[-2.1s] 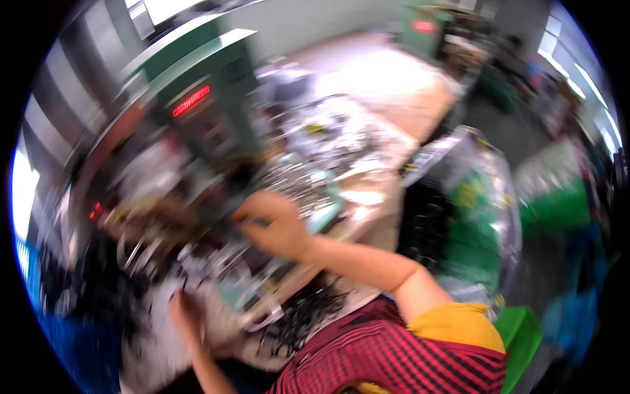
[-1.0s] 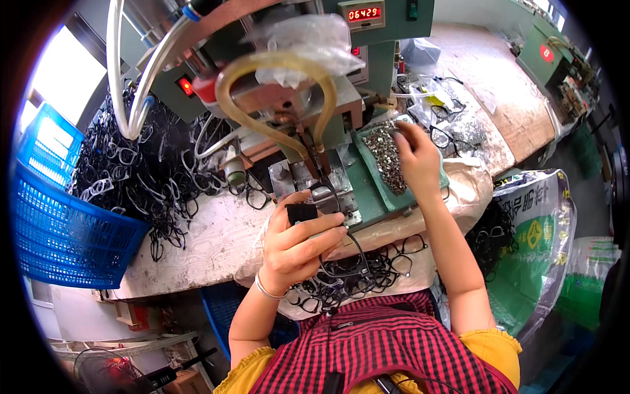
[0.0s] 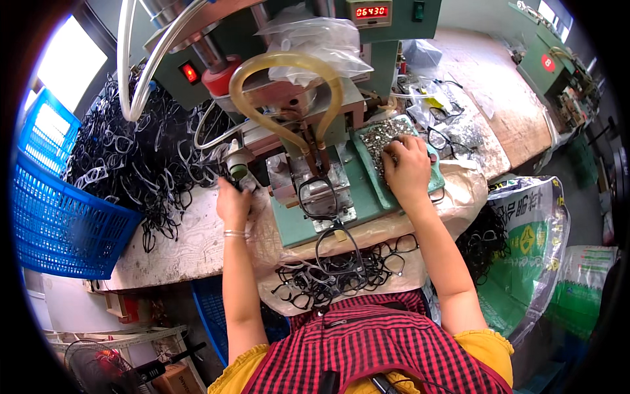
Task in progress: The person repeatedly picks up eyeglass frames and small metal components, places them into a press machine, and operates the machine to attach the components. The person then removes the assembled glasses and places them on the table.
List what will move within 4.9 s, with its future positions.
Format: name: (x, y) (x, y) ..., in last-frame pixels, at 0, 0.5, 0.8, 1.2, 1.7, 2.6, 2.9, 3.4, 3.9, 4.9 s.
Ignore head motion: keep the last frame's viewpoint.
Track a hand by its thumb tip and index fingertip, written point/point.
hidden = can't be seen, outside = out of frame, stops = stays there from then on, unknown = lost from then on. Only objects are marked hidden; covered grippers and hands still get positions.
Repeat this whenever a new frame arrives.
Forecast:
black eyeglass frame: (232, 183) (219, 213) (200, 207) (279, 235) (332, 231) (335, 226) (335, 226) hidden hidden hidden
clear eyeglass frame: hidden hidden hidden hidden hidden (198, 209) (209, 196) (215, 166) (208, 181) (204, 167)
small black block: hidden hidden hidden (258, 198) (303, 207) hidden hidden hidden hidden hidden
left hand: (247, 190)/(226, 183) (215, 208)/(216, 211) (199, 213)/(202, 200) (287, 223)/(295, 221) (334, 234)/(338, 225) (207, 218)/(199, 217) (213, 205)/(201, 202) (215, 179)/(219, 160) (210, 192)/(215, 173) (202, 179)/(205, 162)
right hand: (389, 154)/(392, 152) (367, 159)/(367, 149) (327, 172)/(340, 137) (341, 192)/(338, 152) (375, 157)/(376, 148) (421, 171)/(422, 164) (355, 166)/(353, 157) (323, 169)/(333, 135) (318, 170)/(333, 130) (318, 178)/(333, 135)

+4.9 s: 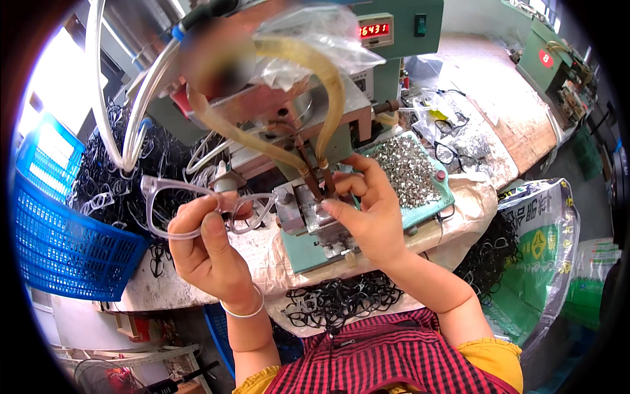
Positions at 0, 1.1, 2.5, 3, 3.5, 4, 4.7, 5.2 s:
clear eyeglass frame: (207, 204) (316, 253) (312, 302) stops
black eyeglass frame: hidden hidden hidden hidden (219, 242) (225, 243) (203, 212) (206, 210)
small black block: hidden (288, 237) hidden hidden (232, 228) hidden hidden hidden
left hand: (206, 217)/(207, 198) (320, 265)/(320, 254) (164, 269)/(162, 268) (180, 224)/(177, 224) (224, 228)/(226, 229) (225, 255)/(229, 238) (193, 226)/(197, 209) (203, 222)/(203, 204)
right hand: (325, 206)/(339, 160) (330, 204)/(336, 193) (403, 163)/(401, 156) (440, 198)/(439, 192) (341, 195)/(353, 156) (347, 193)/(347, 183) (332, 201)/(339, 168) (333, 201)/(341, 165)

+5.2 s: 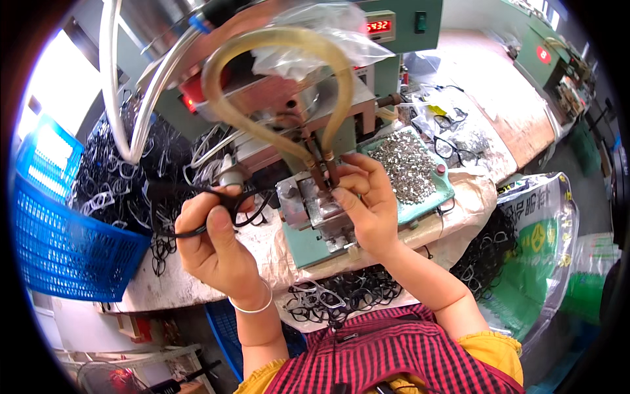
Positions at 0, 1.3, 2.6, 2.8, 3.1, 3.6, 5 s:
black eyeglass frame: (212, 205) (362, 241) hidden hidden hidden hidden hidden
black eyeglass frame: hidden hidden (228, 284) (335, 253) (358, 242) (350, 244) hidden
small black block: hidden hidden (209, 254) (300, 234) (320, 228) (159, 249) hidden
left hand: (212, 213)/(212, 196) (174, 265)/(172, 261) (225, 314)/(224, 278) (342, 257)/(343, 251) (354, 255)/(355, 248) (191, 255)/(196, 240) (327, 252)/(346, 268)
right hand: (338, 195)/(346, 160) (413, 158)/(409, 151) (339, 202)/(349, 157) (382, 183)/(380, 165) (405, 176)/(406, 171) (396, 166)/(395, 159) (350, 199)/(350, 161)

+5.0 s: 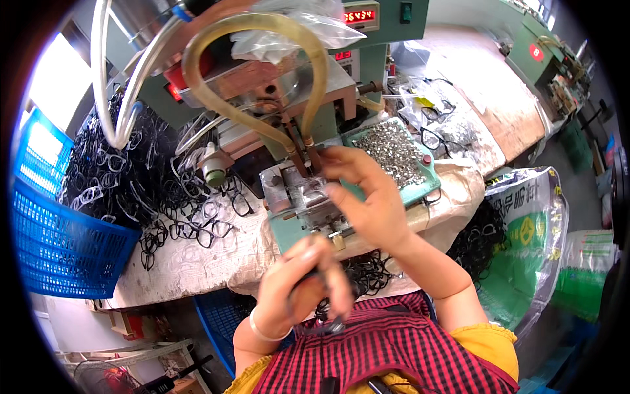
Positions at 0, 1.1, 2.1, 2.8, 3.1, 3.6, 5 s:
black eyeglass frame: (315, 295) (329, 237) (329, 237) hidden hidden hidden hidden
clear eyeglass frame: hidden hidden (221, 291) (331, 237) (331, 237) (331, 237) hidden
clear eyeglass frame: hidden hidden hidden hidden hidden (188, 214) (328, 236)
small black block: hidden hidden (204, 252) (250, 262) hidden hidden (350, 257)
left hand: (307, 243)/(326, 258) (220, 217)/(220, 216) (225, 287)/(222, 274) (292, 270)/(284, 260) (206, 213)/(198, 206) (166, 206)/(171, 188) (329, 213)/(339, 236)
right hand: (330, 189)/(330, 152) (379, 158)/(380, 151) (321, 189)/(327, 150) (406, 158)/(402, 152) (389, 147)/(387, 140) (430, 191)/(431, 184) (375, 174)/(375, 167)

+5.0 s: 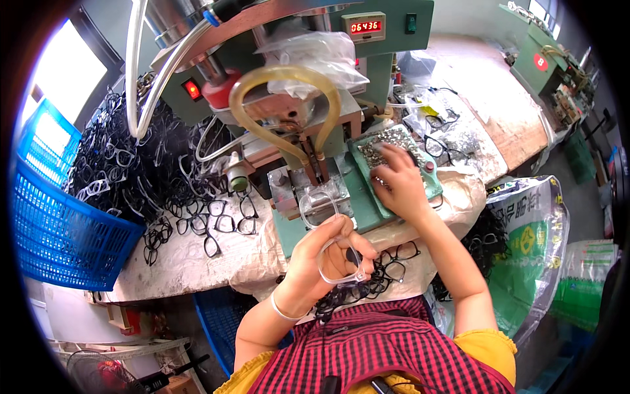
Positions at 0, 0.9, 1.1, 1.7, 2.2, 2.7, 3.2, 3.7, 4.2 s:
clear eyeglass frame: (333, 236) (313, 290) stops
black eyeglass frame: (234, 225) (232, 235) (214, 224) (223, 216) (331, 235) (337, 234) (337, 234) (337, 234) hidden
black eyeglass frame: hidden hidden hidden hidden hidden hidden (222, 215) (241, 214) (255, 240)
small black block: (353, 256) (232, 228) (216, 223) (253, 221) (301, 217) hidden hidden hidden (232, 220)
left hand: (334, 212)/(343, 235) (229, 221)/(229, 225) (207, 216)/(207, 218) (204, 229)/(206, 217) (336, 244)/(339, 235) (185, 245)/(174, 231) (214, 222)/(214, 209) (232, 215)/(235, 210) (259, 243)/(258, 234)
right hand: (380, 179)/(380, 172) (423, 183)/(423, 176) (411, 190)/(411, 181) (328, 184)/(338, 148) (395, 171)/(398, 164) (414, 166)/(414, 164) (423, 173)/(423, 167) (338, 178)/(345, 158) (332, 192)/(337, 157)

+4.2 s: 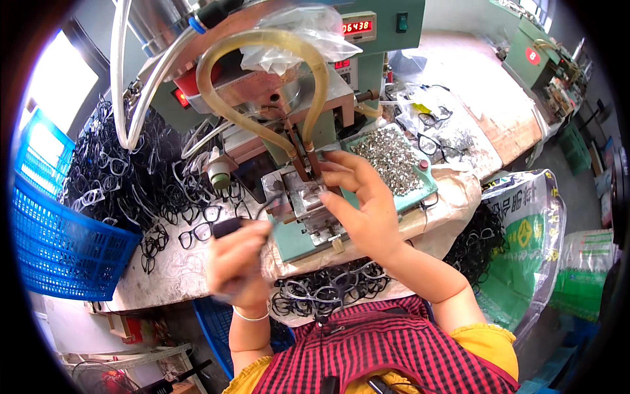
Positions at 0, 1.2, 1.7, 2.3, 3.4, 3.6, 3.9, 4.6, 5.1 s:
black eyeglass frame: (251, 246) (329, 239) (329, 239) hidden hidden hidden hidden hidden hidden
black eyeglass frame: (199, 232) (199, 232) (201, 219) (257, 300) (332, 237) (332, 237) (332, 237) hidden hidden
black eyeglass frame: hidden hidden hidden hidden hidden (222, 207) (227, 229) (224, 246) (342, 236)
small black block: (226, 228) (161, 227) hidden hidden hidden hidden hidden (201, 238) (301, 218)
left hand: (255, 249)/(253, 240) (185, 238)/(180, 220) (194, 212)/(191, 201) (242, 272)/(264, 282) (231, 212)/(217, 214) (247, 204)/(224, 198) (233, 242)/(208, 234) (221, 256)/(222, 249) (330, 248)/(335, 238)
right hand: (326, 195)/(330, 160) (381, 151)/(381, 145) (371, 182)/(370, 169) (323, 195)/(328, 158) (377, 155)/(378, 148) (385, 164)/(385, 157) (413, 189)/(412, 182) (320, 189)/(326, 154) (390, 173)/(392, 168)

